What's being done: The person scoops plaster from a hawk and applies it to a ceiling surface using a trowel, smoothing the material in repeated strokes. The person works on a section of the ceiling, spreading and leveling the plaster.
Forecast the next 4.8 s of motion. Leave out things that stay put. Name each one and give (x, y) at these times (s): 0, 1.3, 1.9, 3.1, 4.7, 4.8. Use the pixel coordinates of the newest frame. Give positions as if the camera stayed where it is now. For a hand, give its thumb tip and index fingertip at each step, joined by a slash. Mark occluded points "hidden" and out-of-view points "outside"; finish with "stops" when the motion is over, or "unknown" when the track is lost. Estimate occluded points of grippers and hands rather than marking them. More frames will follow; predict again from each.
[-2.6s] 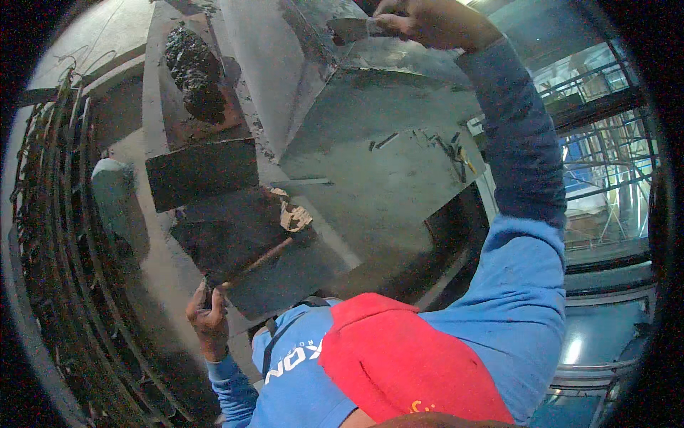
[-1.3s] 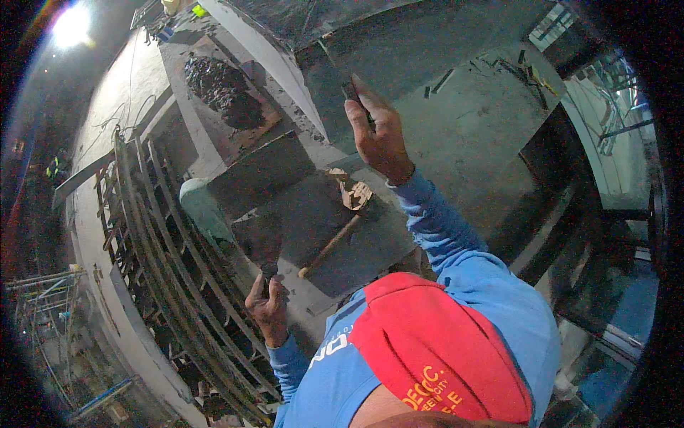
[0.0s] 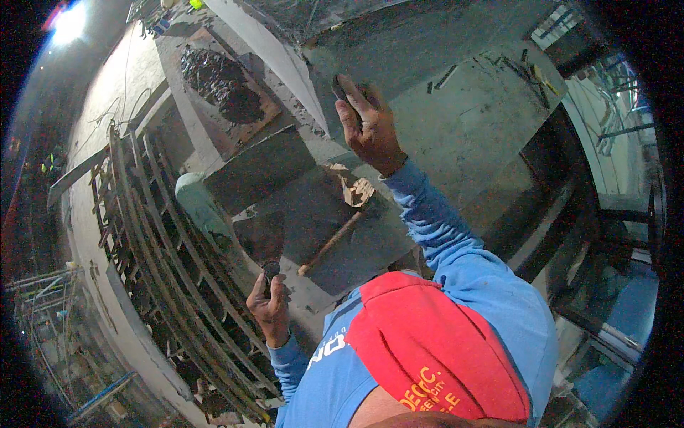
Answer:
narrow putty knife: (336, 81) (330, 93) (330, 89) (358, 104) (340, 229) (336, 222)
wide putty knife: (265, 250) (259, 251) (258, 254) (285, 205) (307, 191) (298, 182)
left hand: (274, 276)/(268, 268) (266, 277)/(268, 271) (268, 279)/(268, 276) (289, 247)/(295, 230) (308, 226)/(314, 206) (303, 222)/(308, 203)
right hand: (343, 102)/(341, 78) (331, 113)/(335, 88) (334, 108)/(336, 81) (379, 127)/(365, 108) (362, 218)/(350, 195) (361, 221)/(349, 199)

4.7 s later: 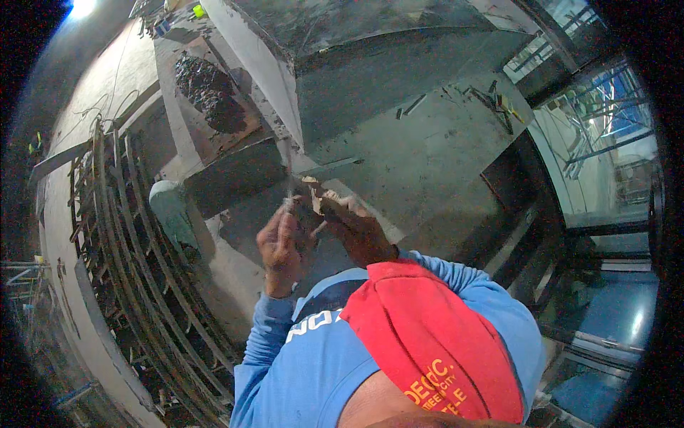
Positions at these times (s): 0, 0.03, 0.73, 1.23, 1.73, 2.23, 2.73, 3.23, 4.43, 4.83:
narrow putty knife: (315, 217) (312, 211) (360, 146) (378, 88) (347, 72) (347, 77) (350, 74) (381, 50) hidden (363, 34)
wide putty knife: (290, 182) (283, 174) (282, 172) (289, 211) (287, 210) (289, 205) (289, 204) (291, 204) (284, 202) (283, 204)
left hand: (288, 211)/(294, 196) (284, 207)/(289, 194) (280, 213)/(263, 185) (284, 240)/(275, 217) (283, 241)/(272, 218) (284, 235)/(272, 213) (282, 236)/(273, 213) (285, 236)/(275, 213) (277, 234)/(267, 213) (279, 234)/(270, 215)
right hand: (334, 209)/(326, 188) (333, 211)/(324, 192) (384, 164)/(367, 145) (389, 106)/(385, 91) (355, 88)/(358, 76) (357, 89)/(357, 84) (357, 85)/(359, 79) (397, 52)/(398, 47) (392, 12)/(417, 10) (380, 29)/(395, 28)

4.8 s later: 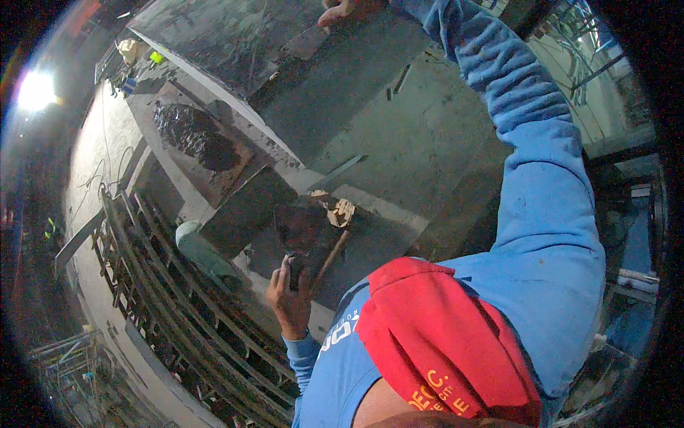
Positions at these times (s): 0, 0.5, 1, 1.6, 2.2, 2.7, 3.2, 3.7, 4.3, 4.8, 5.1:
narrow putty knife: (315, 36) (319, 27) (315, 57) (310, 92) (346, 82) (349, 62) (354, 58) (350, 56) (392, 81) (374, 254) (420, 22)
wide putty knife: (297, 241) (301, 240) (300, 239) (298, 243) (302, 239) (300, 241) (299, 242) (306, 245) (314, 236) (337, 198) (322, 218)
left hand: (302, 271)/(287, 256) (304, 271)/(287, 254) (304, 271)/(289, 255) (302, 272)/(288, 255) (306, 270)/(290, 254) (304, 272)/(289, 255) (304, 274)/(290, 257) (313, 275)/(297, 259) (320, 260)/(305, 248) (331, 229)/(345, 225) (324, 250)/(323, 236)
right hand: (330, 25)/(347, 17) (334, 21)/(353, 16) outside/(389, 2) (325, 106)/(327, 94) (350, 93)/(351, 84) (356, 74)/(359, 69) (358, 67)/(360, 64) (359, 68)/(361, 66) (395, 93)/(398, 109) (395, 240)/(392, 241) (436, 34)/(435, 17)

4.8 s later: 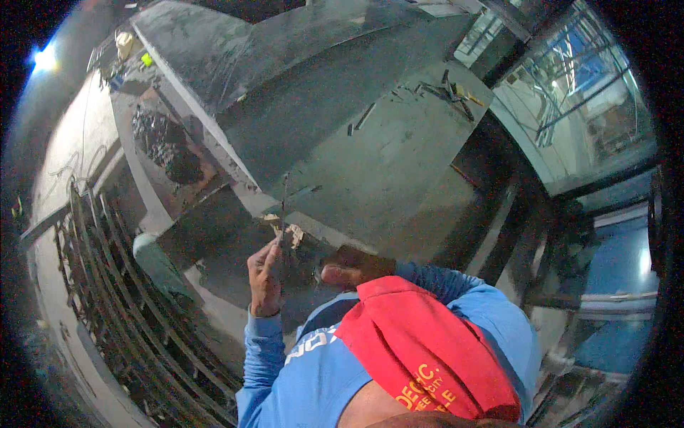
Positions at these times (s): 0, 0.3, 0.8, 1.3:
narrow putty knife: (312, 271) (377, 61) (360, 26) (322, 34)
wide putty knife: (282, 217) (268, 236) (283, 250) (268, 254)
left hand: (274, 245)/(288, 243) (268, 266)/(268, 254) (281, 275)/(277, 265) (270, 284)/(267, 272)
right hand: (331, 257)/(330, 260) (388, 73)/(391, 58) (367, 16)/(371, 8) (329, 24)/(330, 14)

